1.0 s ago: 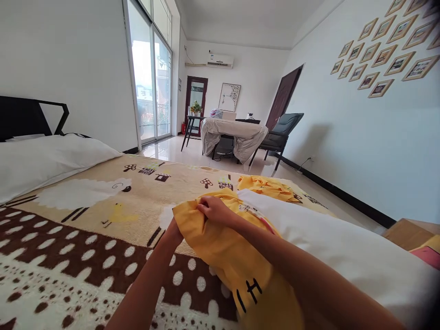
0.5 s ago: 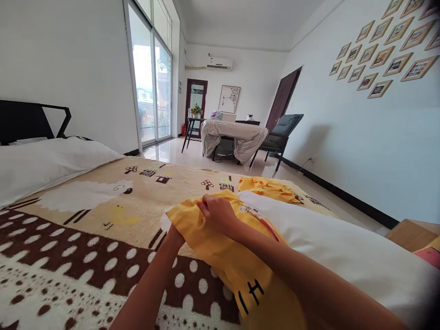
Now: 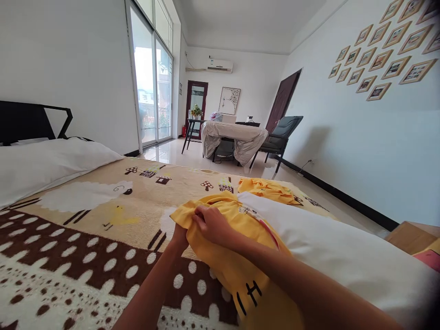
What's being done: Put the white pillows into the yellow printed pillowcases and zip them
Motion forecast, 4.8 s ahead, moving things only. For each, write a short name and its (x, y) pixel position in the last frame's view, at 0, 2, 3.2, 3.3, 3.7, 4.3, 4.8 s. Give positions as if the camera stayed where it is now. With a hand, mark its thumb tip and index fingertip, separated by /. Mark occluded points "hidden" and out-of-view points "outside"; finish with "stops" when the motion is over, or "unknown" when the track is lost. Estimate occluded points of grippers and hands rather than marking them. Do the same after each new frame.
yellow printed pillowcase: (232, 257) (237, 249) (245, 241) (248, 241) (249, 240) (240, 261) (230, 247)
white pillow: (337, 252) (337, 252) (337, 252) (337, 252) (337, 252) (364, 276) (356, 272)
right hand: (194, 216)/(195, 221) (225, 193)/(226, 196) (253, 215)/(257, 221) (255, 213)/(259, 220) (255, 218)/(259, 223) (258, 246)/(254, 247) (285, 309)/(266, 290)

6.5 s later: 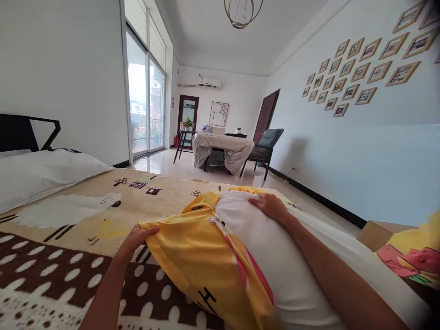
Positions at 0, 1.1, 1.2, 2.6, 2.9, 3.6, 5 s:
yellow printed pillowcase: (199, 257) (211, 252) (206, 249) (205, 209) hidden hidden (219, 212)
white pillow: (302, 261) outside outside (406, 257) hidden hidden (305, 224)
left hand: (163, 228)/(162, 230) (220, 205)/(218, 210) (218, 207)/(214, 213) (248, 186)/(247, 188) unknown
right hand: (250, 199)/(256, 202) (266, 240)/(263, 208) (252, 236)/(242, 201) (242, 234)/(235, 220) unknown

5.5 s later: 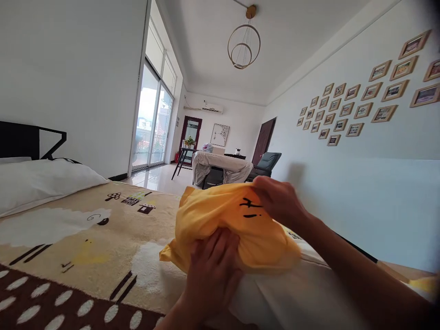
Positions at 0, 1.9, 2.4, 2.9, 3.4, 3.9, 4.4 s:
yellow printed pillowcase: (223, 220) (186, 255) (176, 263) (183, 233) (174, 225) (196, 237) (217, 224)
white pillow: (309, 289) (328, 320) (319, 308) (326, 303) (329, 293) (321, 280) (324, 285)
right hand: (248, 190)/(253, 201) (254, 235)/(267, 242) (229, 220)/(224, 193) (232, 201)/(231, 209) (240, 245)/(230, 207) (250, 220)/(249, 205) (274, 220)/(268, 214)

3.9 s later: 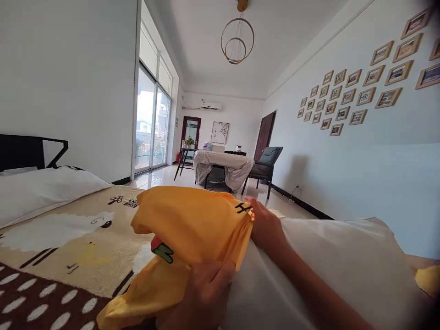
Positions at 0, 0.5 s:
yellow printed pillowcase: (189, 234) (212, 221)
left hand: (225, 273)/(236, 270) (199, 250)/(207, 249)
right hand: (243, 215)/(242, 200) (267, 214)/(262, 208)

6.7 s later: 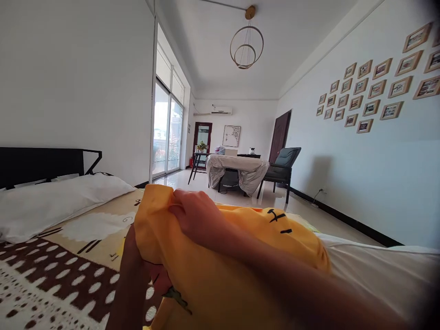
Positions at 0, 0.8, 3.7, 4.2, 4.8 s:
yellow printed pillowcase: (217, 270) (223, 249) (226, 258) (215, 265) (208, 228)
white pillow: (357, 280) (329, 291) (356, 308) (354, 300) (354, 303)
left hand: (155, 216)/(159, 221) (191, 226)/(193, 228) (159, 207)/(155, 209) (149, 212)/(142, 210) (258, 283)/(265, 260)
right hand: (174, 208)/(177, 213) (202, 176)/(212, 175) (254, 235)/(270, 243) (254, 251)/(251, 252) (249, 214)/(253, 218)

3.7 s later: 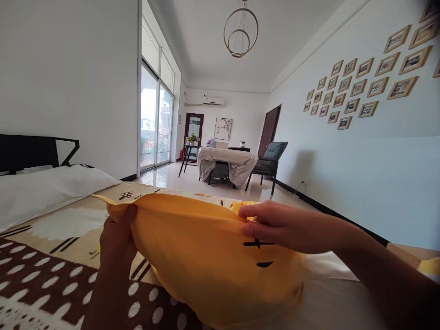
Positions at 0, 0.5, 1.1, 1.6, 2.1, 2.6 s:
yellow printed pillowcase: (210, 252) (199, 260) (193, 221) (189, 219) (206, 230) (213, 236)
white pillow: (337, 298) (334, 288) (333, 290) (348, 288) (363, 286) (379, 300)
left hand: (138, 201)/(135, 203) (126, 206)/(118, 205) (242, 275)/(250, 252) (233, 245)/(241, 244) (250, 263)/(252, 274) (238, 222)/(238, 201)
right hand: (239, 228)/(256, 235) (239, 243)/(236, 244) (236, 205)/(240, 209) (251, 232)/(239, 205) (271, 211)/(268, 200) (271, 221)/(265, 211)

